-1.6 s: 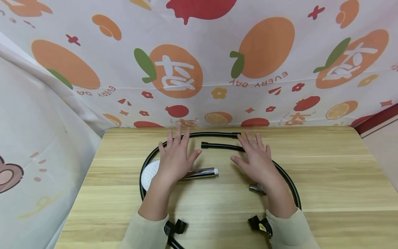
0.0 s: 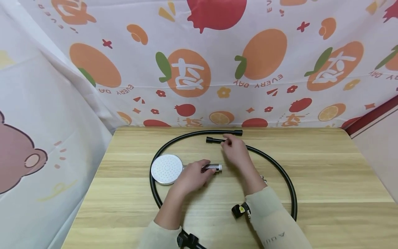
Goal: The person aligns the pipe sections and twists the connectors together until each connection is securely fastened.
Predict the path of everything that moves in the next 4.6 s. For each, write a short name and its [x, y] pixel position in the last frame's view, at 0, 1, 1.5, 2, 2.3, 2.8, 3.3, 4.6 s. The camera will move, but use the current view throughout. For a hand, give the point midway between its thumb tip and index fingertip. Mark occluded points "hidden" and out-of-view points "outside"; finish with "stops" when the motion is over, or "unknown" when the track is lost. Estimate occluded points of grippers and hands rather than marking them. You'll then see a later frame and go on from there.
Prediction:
chrome handheld shower head: [183, 169] [182, 154] [186, 140] [173, 140] [166, 137] [165, 144] [166, 146] [167, 148]
black shower hose: [282, 171] [290, 178] [292, 182] stops
left hand: [203, 166] [201, 162] [190, 155] [183, 155] [179, 151] [182, 150] [185, 151] [187, 152]
right hand: [211, 139] [209, 153] [208, 157] [203, 160] [201, 160] stops

